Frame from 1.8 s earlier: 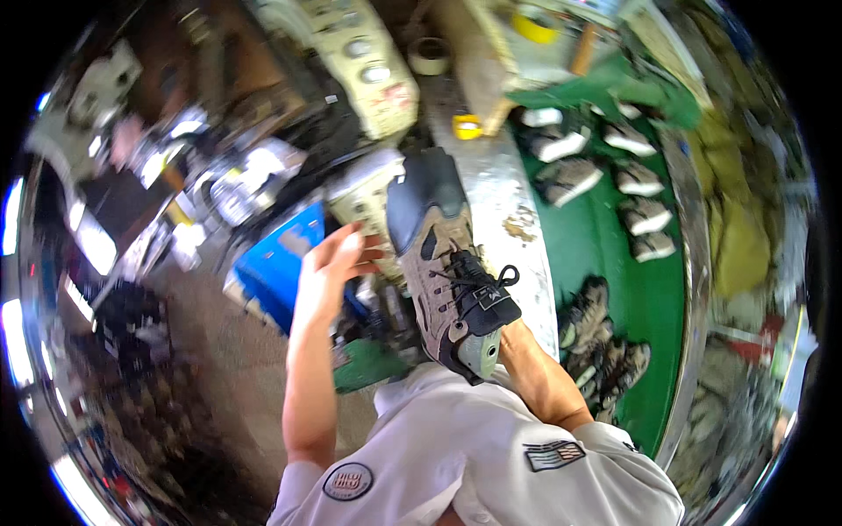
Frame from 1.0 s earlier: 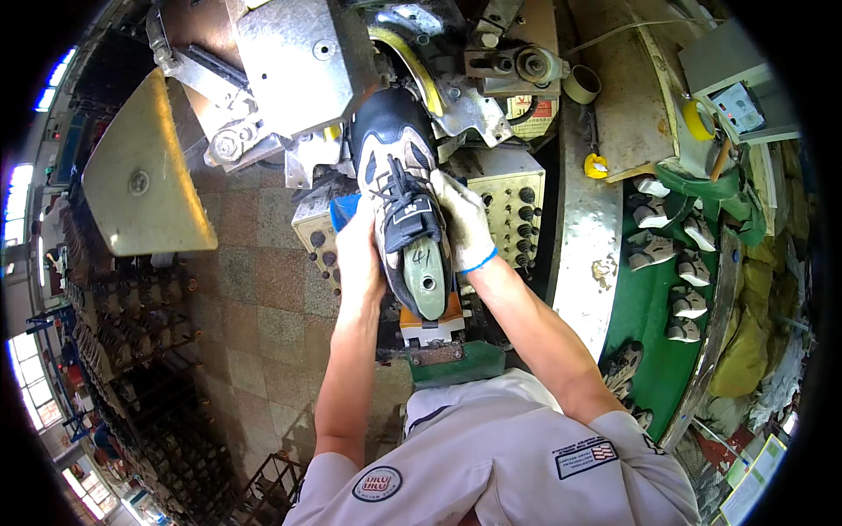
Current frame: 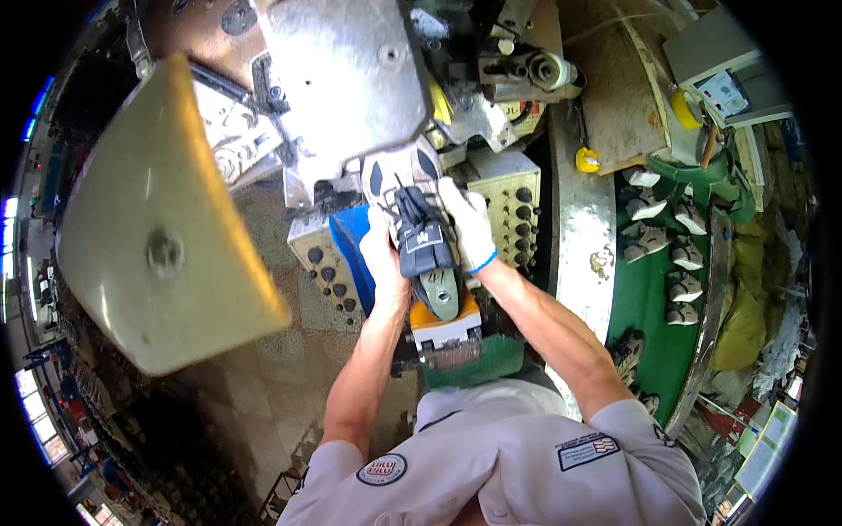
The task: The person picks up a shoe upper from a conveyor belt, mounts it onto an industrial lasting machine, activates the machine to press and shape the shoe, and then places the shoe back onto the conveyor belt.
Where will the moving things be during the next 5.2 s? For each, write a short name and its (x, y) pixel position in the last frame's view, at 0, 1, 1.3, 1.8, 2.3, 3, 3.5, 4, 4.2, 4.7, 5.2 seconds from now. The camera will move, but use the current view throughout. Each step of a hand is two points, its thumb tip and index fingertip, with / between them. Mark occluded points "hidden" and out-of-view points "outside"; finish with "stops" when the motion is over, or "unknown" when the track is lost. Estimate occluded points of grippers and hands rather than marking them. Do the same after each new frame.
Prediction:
grey-brown shoe with black toe: hidden (373, 367) (483, 323) (611, 382) (611, 363) hidden hidden hidden hidden hidden hidden
grey-brown shoe with black toe: (413, 221) (413, 248) (413, 248) (332, 164) hidden hidden hidden hidden hidden hidden (391, 278)
grey-brown shoe with black toe: (682, 314) (682, 314) (682, 314) (682, 314) (679, 312) (605, 305) (434, 244) (406, 211) (403, 211) (410, 223) (410, 216)
left hand: (372, 209)/(407, 214) (363, 397)/(355, 362) (524, 348)/(516, 322) (380, 212)/(320, 206) (391, 289)/(352, 279) (563, 250)/(557, 239) (359, 220)/(348, 202) (363, 215)/(397, 213) (365, 215)/(400, 214) (370, 212)/(398, 229) (394, 288)/(365, 281)
right hand: (441, 179)/(420, 188) (545, 309)/(514, 270) (561, 287)/(527, 279) (653, 350)/(649, 358) (671, 303)/(664, 310) (605, 295)/(587, 268) (465, 235)/(442, 198) (436, 198)/(420, 189) (435, 196)/(421, 190) (436, 185)/(422, 190) (519, 229)/(501, 216)

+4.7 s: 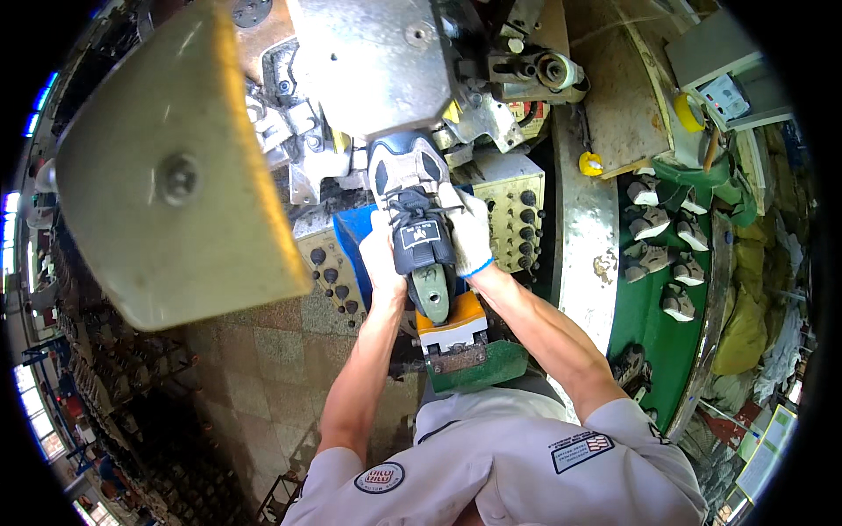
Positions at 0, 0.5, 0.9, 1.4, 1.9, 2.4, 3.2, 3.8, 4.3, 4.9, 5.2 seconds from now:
grey-brown shoe with black toe: hidden (394, 280) (408, 291) (371, 405) (631, 341) (641, 341) hidden hidden hidden hidden hidden
grey-brown shoe with black toe: (416, 224) (417, 216) (417, 216) (417, 216) (417, 216) (417, 216) hidden hidden hidden hidden (420, 307)
grey-brown shoe with black toe: (646, 262) (646, 262) (646, 262) (646, 262) (646, 262) (645, 274) (470, 267) (419, 208) (421, 217) (424, 228) (424, 228)
left hand: (374, 212)/(403, 230) (397, 290)/(368, 284) (420, 293)/(387, 286) (374, 401)/(357, 381) (413, 235)/(345, 219) (360, 324)/(345, 321) (400, 249)/(382, 228) (378, 214)/(403, 207) (391, 220)/(407, 208) (421, 287)/(410, 275) (423, 308)/(396, 296)
right hand: (443, 186)/(428, 191) (525, 231)/(507, 218) (574, 278)/(566, 267) (532, 343)/(504, 289) (649, 311)/(638, 313) (640, 278)/(631, 272) (499, 237)/(470, 225) (448, 184)/(422, 184) (448, 184)/(426, 193) (565, 250)/(543, 238) (579, 269)/(561, 255)

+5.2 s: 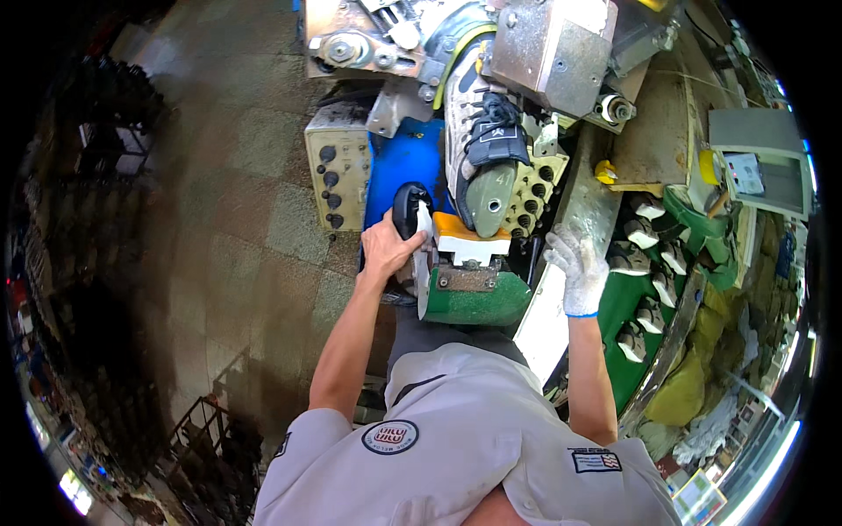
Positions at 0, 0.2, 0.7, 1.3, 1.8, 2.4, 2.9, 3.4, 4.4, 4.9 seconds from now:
grey-brown shoe with black toe: (413, 237) (372, 263) (587, 313) (585, 355) (567, 351) (556, 343) (586, 359) (566, 383) hidden hidden
grey-brown shoe with black toe: (631, 342) (631, 342) (631, 342) (631, 342) (631, 342) (631, 342) (631, 342) (629, 348) (550, 228) (487, 122)
left hand: (421, 235)/(395, 216) (387, 257)/(366, 230) (632, 251)/(623, 265) (640, 341)/(623, 341) (630, 339)/(615, 337) (618, 335)/(608, 332) (645, 356)/(633, 355) (565, 298)/(556, 293) (515, 182)/(500, 167) (437, 113)/(429, 102)
right hand: (591, 240)/(574, 225) (586, 243)/(564, 214) (640, 329)/(621, 273) (639, 349)/(636, 317) (627, 348)/(629, 320) (607, 367)/(616, 312) (640, 369)/(638, 354) (623, 351)/(615, 367) (586, 226)/(557, 204) (521, 114)/(499, 102)

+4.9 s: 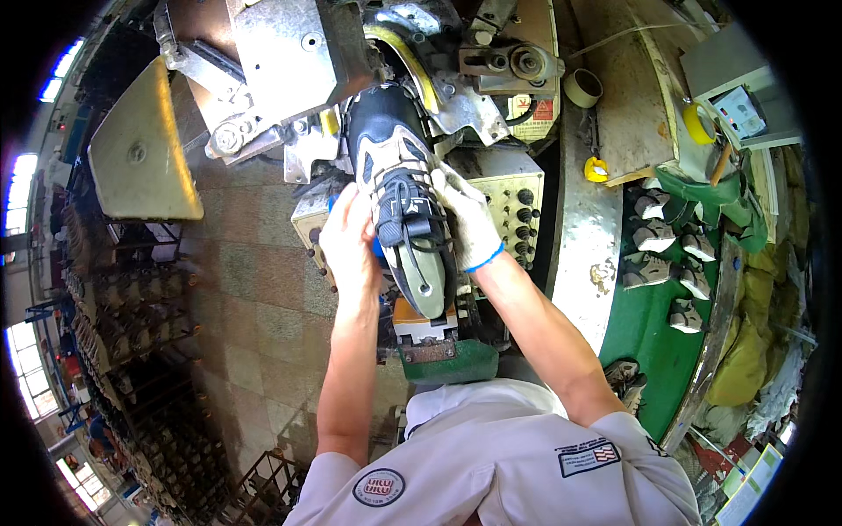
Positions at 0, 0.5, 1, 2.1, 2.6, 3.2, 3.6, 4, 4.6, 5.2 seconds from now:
grey-brown shoe with black toe: hidden hidden hidden (386, 294) (503, 346) (635, 378) hidden hidden hidden hidden
grey-brown shoe with black toe: (401, 200) (396, 193) (401, 202) (399, 223) (399, 223) (379, 200) hidden hidden hidden hidden
grey-brown shoe with black toe: (647, 271) (647, 271) (647, 271) (647, 271) (647, 271) (652, 292) (661, 318) (539, 293) (396, 198) (395, 203)
left hand: (364, 201)/(362, 187) (361, 193)/(396, 200) (376, 199)/(404, 204) (402, 320)/(376, 305) (368, 313)/(369, 309) (358, 240)/(325, 231) (381, 267)/(371, 256) (485, 243)/(479, 231) (367, 199)/(391, 196) (370, 193)/(397, 204)
right hand: (437, 175)/(422, 164) (436, 178)/(415, 182) (437, 173)/(419, 186) (560, 266)/(548, 253) (548, 283)/(509, 272) (634, 282)/(639, 297) (644, 334)/(623, 305) (549, 274)/(525, 260) (437, 176)/(416, 176) (435, 177)/(415, 186)

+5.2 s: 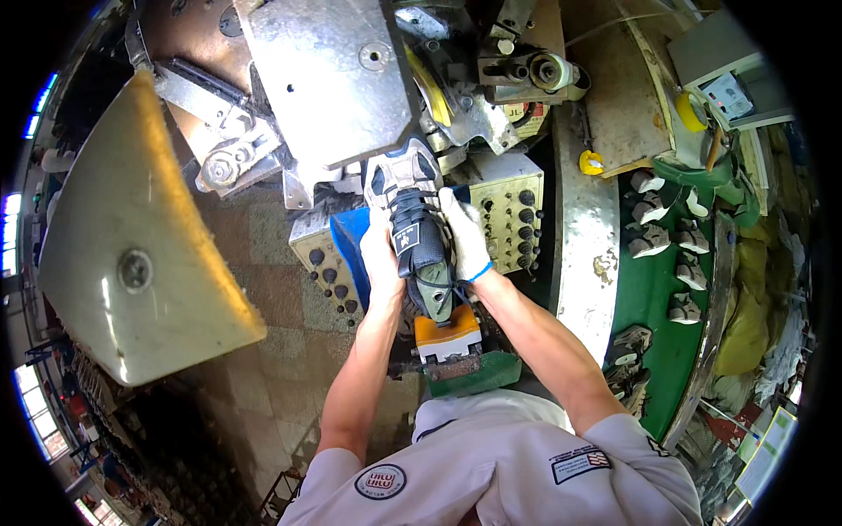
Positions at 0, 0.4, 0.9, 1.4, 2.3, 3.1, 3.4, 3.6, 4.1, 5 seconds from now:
grey-brown shoe with black toe: hidden hidden (394, 294) (375, 438) (623, 393) stops
grey-brown shoe with black toe: (414, 226) (411, 230) (398, 250) (398, 250) hidden hidden hidden hidden hidden hidden
grey-brown shoe with black toe: (683, 309) (683, 309) (683, 309) (683, 309) (683, 315) (596, 308) (473, 293) (431, 259) (408, 219) (418, 238)
left hand: (375, 211)/(404, 219) (377, 218)/(404, 215) (411, 292)/(383, 285) (356, 413)/(341, 374) (373, 287)/(357, 289) (556, 267)/(540, 248) (402, 266)/(381, 244) (365, 246)/(346, 220) (365, 210)/(400, 211) (377, 239)/(392, 229)
right hand: (443, 189)/(421, 200) (459, 190)/(442, 200) (568, 270)/(551, 259) (435, 394)/(400, 315) (674, 308)/(665, 320) (597, 301)/(567, 284) (501, 257)/(470, 235) (467, 227)/(440, 206) (440, 192)/(421, 192) (477, 197)/(464, 190)

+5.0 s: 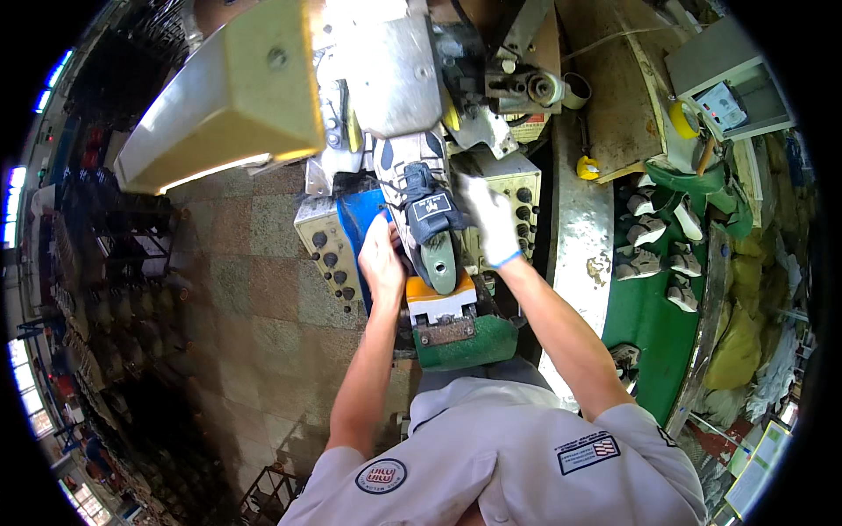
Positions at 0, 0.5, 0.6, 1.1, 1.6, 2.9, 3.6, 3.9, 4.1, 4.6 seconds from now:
grey-brown shoe with black toe: hidden (386, 291) (385, 322) (485, 410) (638, 380) hidden (661, 400) (670, 387) (676, 385) (659, 417)
left hand: (377, 221)/(391, 215) (401, 310)/(372, 302) (390, 329)/(371, 319) (397, 409)/(396, 358) (613, 277)/(614, 311) (653, 370)/(644, 366) (661, 358)/(654, 353) (662, 353)/(656, 352) (669, 351)/(663, 350) (646, 339)/(635, 330)
right hand: (472, 184)/(460, 179) (561, 263)/(547, 252) (556, 267)/(540, 253) (503, 344)/(452, 317) (601, 379)/(588, 332) (637, 368)/(639, 324) (639, 366)/(631, 352) (643, 359)/(637, 353) (654, 361)/(648, 352) (674, 389)/(661, 389)

